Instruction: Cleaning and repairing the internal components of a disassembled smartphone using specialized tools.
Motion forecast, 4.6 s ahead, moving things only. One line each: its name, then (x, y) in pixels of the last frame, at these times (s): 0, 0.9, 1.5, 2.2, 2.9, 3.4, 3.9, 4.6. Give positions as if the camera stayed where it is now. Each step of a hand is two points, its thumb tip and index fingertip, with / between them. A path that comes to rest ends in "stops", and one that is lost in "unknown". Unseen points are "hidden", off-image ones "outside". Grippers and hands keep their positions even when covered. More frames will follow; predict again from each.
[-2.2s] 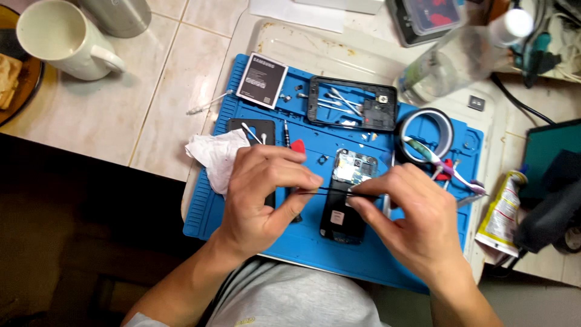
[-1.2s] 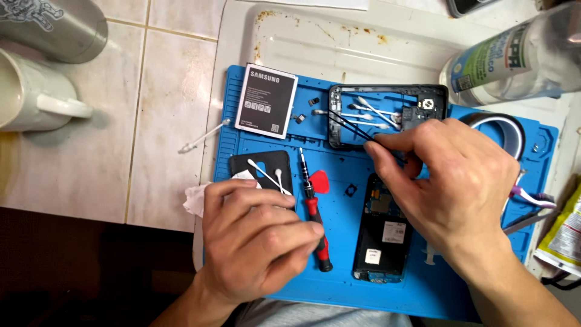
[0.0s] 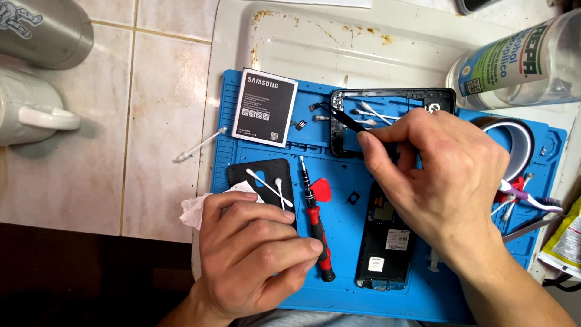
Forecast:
black curved tweezers: (370, 135) (396, 186) (444, 297) (453, 304) (373, 280) hidden hidden (360, 284)
tiny black phone component: (315, 106) (328, 162) (356, 255) (349, 274) (360, 323) outside outside outside
white cotton swab: (281, 194) (281, 194) (281, 194) (281, 194) (281, 194) (281, 194) (303, 214) (342, 249)
left hand: (315, 247)/(315, 246) (317, 238)/(319, 238) (388, 269)/(362, 255) (371, 286)/(364, 280) outside/(363, 307) outside outside outside/(339, 318)
right hand: (366, 129)/(387, 146) (407, 185)/(423, 207) (441, 285)/(448, 292) (432, 280)/(442, 289) (358, 272)/(375, 265) (315, 228)/(298, 227) (293, 226)/(308, 245) (320, 270)/(309, 251)

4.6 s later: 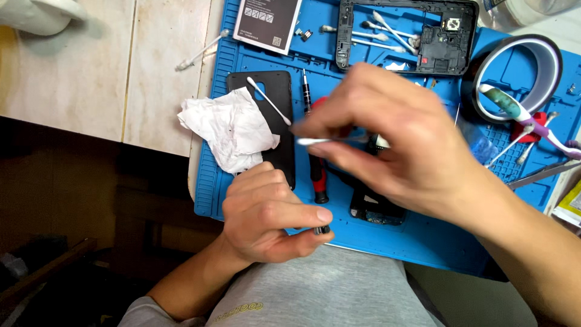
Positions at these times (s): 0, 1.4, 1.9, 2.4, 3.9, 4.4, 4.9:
tiny black phone component: (321, 230) (419, 200) (417, 207) (419, 208) (418, 209) stops
white cotton swab: (334, 141) (456, 207) (452, 216) (453, 215) (458, 202) (519, 232) (481, 228)
left hand: (329, 230)/(324, 212) (429, 202)/(423, 188) (425, 210)/(421, 194) (423, 211)/(422, 195) (426, 215)/(422, 197) stops
right hand: (307, 148)/(297, 130) (445, 208)/(443, 199) (444, 217)/(441, 206) (457, 216)/(441, 201) (471, 208)/(451, 188) (504, 239)/(506, 226) (467, 224)/(501, 224)

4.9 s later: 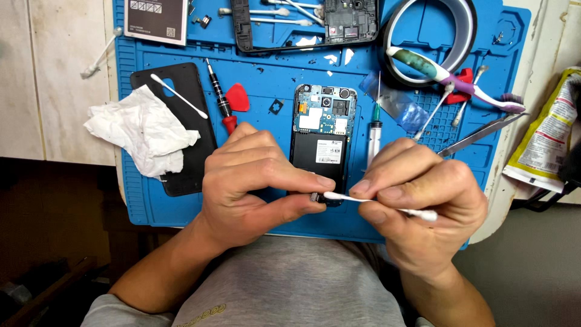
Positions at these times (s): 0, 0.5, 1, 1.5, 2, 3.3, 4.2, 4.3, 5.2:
tiny black phone component: (318, 197) (315, 197) (310, 200) (319, 220) (344, 232) (342, 229) (342, 231) (342, 230) (343, 234)
white cotton swab: (380, 205) (372, 212) (376, 207) (432, 248) (380, 230) (388, 239) (387, 231) (385, 237) (388, 241)
left hand: (324, 200)/(325, 182) (320, 200)/(324, 184) (314, 206)/(319, 188) (332, 237)/(328, 212) (354, 250)/(351, 226) (352, 245)/(352, 217) (342, 244)/(353, 216) (345, 243)/(352, 215) (351, 244)/(351, 220)
right hand: (364, 203)/(395, 199) (358, 219)/(388, 210) (361, 208)/(395, 204) (425, 260)/(446, 242) (366, 237)/(380, 219) (375, 239)/(391, 230) (375, 240)/(384, 229) (378, 231)/(389, 221) (383, 244)/(391, 227)

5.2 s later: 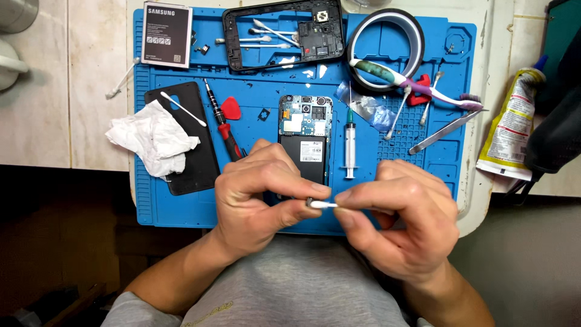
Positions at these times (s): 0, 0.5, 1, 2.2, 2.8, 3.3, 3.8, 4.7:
tiny black phone component: (310, 203) (316, 204) (312, 203) (298, 201) (309, 197) (315, 198) (300, 210) hidden
white cotton swab: (348, 206) (356, 211) (352, 205) (358, 196) (373, 172) (381, 190) (381, 147) (217, 156)
left hand: (316, 209)/(318, 192) (314, 208)/(321, 190) (315, 210)/(321, 194) (301, 210)/(314, 192) (311, 203)/(316, 190) (317, 206)/(317, 192) (305, 210)/(306, 197) (163, 305)/(251, 306)
right hand: (343, 207)/(351, 195) (343, 206)/(353, 202) (343, 208)/(352, 196) (341, 203)/(356, 190) (358, 198)/(343, 180) (328, 201)/(337, 189) (345, 187)/(344, 168) (216, 183)/(209, 174)

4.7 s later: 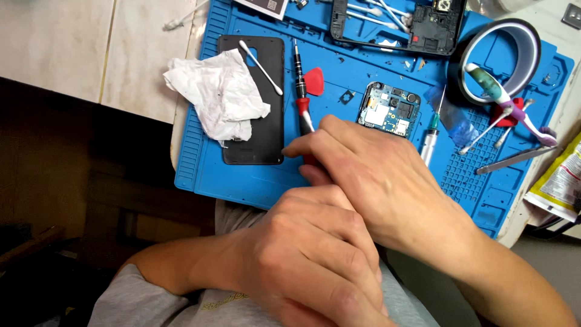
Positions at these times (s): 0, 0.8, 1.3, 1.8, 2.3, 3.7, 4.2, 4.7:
black curved tweezers: hidden hidden (365, 161) (389, 174) (400, 172) (493, 167) (499, 169) (502, 170)
tiny black phone component: hidden hidden (372, 199) (377, 183) (375, 184) (433, 200) (435, 196) (437, 192)
white cotton swab: (314, 134) (278, 133) stops
left hand: (341, 324)/(377, 320) (367, 309)/(384, 310) (381, 211)/(385, 198) (384, 188)/(381, 173) (382, 191)/(377, 173) (434, 200)/(445, 186) (437, 190)/(450, 180) (438, 190)/(438, 178)
right hand: (307, 164)/(295, 152) (296, 154)/(276, 112) (412, 192)/(433, 184) (352, 166)/(378, 155) (365, 167)/(386, 160) (445, 200)/(425, 193) (447, 195)/(427, 187) (451, 193)/(427, 187)

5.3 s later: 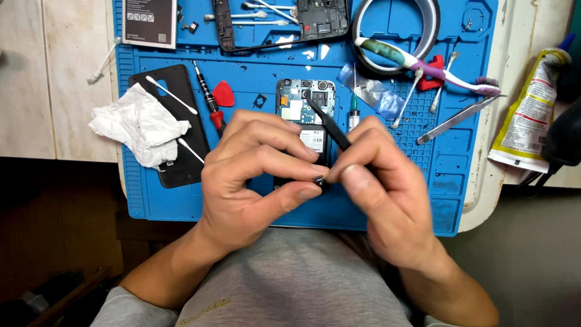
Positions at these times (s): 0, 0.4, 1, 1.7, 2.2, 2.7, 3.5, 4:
black curved tweezers: (348, 148) (379, 165) (363, 184) (336, 192) (326, 197) (322, 191) (312, 211) (320, 190)
tiny black phone component: (320, 181) (311, 172) (294, 172) (300, 167) (305, 170) (302, 163) (304, 165) (369, 142)
left hand: (318, 189)/(317, 170) (307, 183)/(304, 174) (285, 179)/(289, 168) (296, 175)/(292, 163) (296, 179)/(295, 166) (322, 192)/(305, 174) (318, 184)/(294, 188) (322, 203)/(310, 188)
right hand: (348, 172)/(340, 186) (396, 172)/(398, 129) (369, 187)/(368, 177) (346, 190)/(347, 195) (337, 195)/(343, 206) (330, 192)/(334, 206) (317, 199)/(333, 206) (341, 176)/(331, 179)

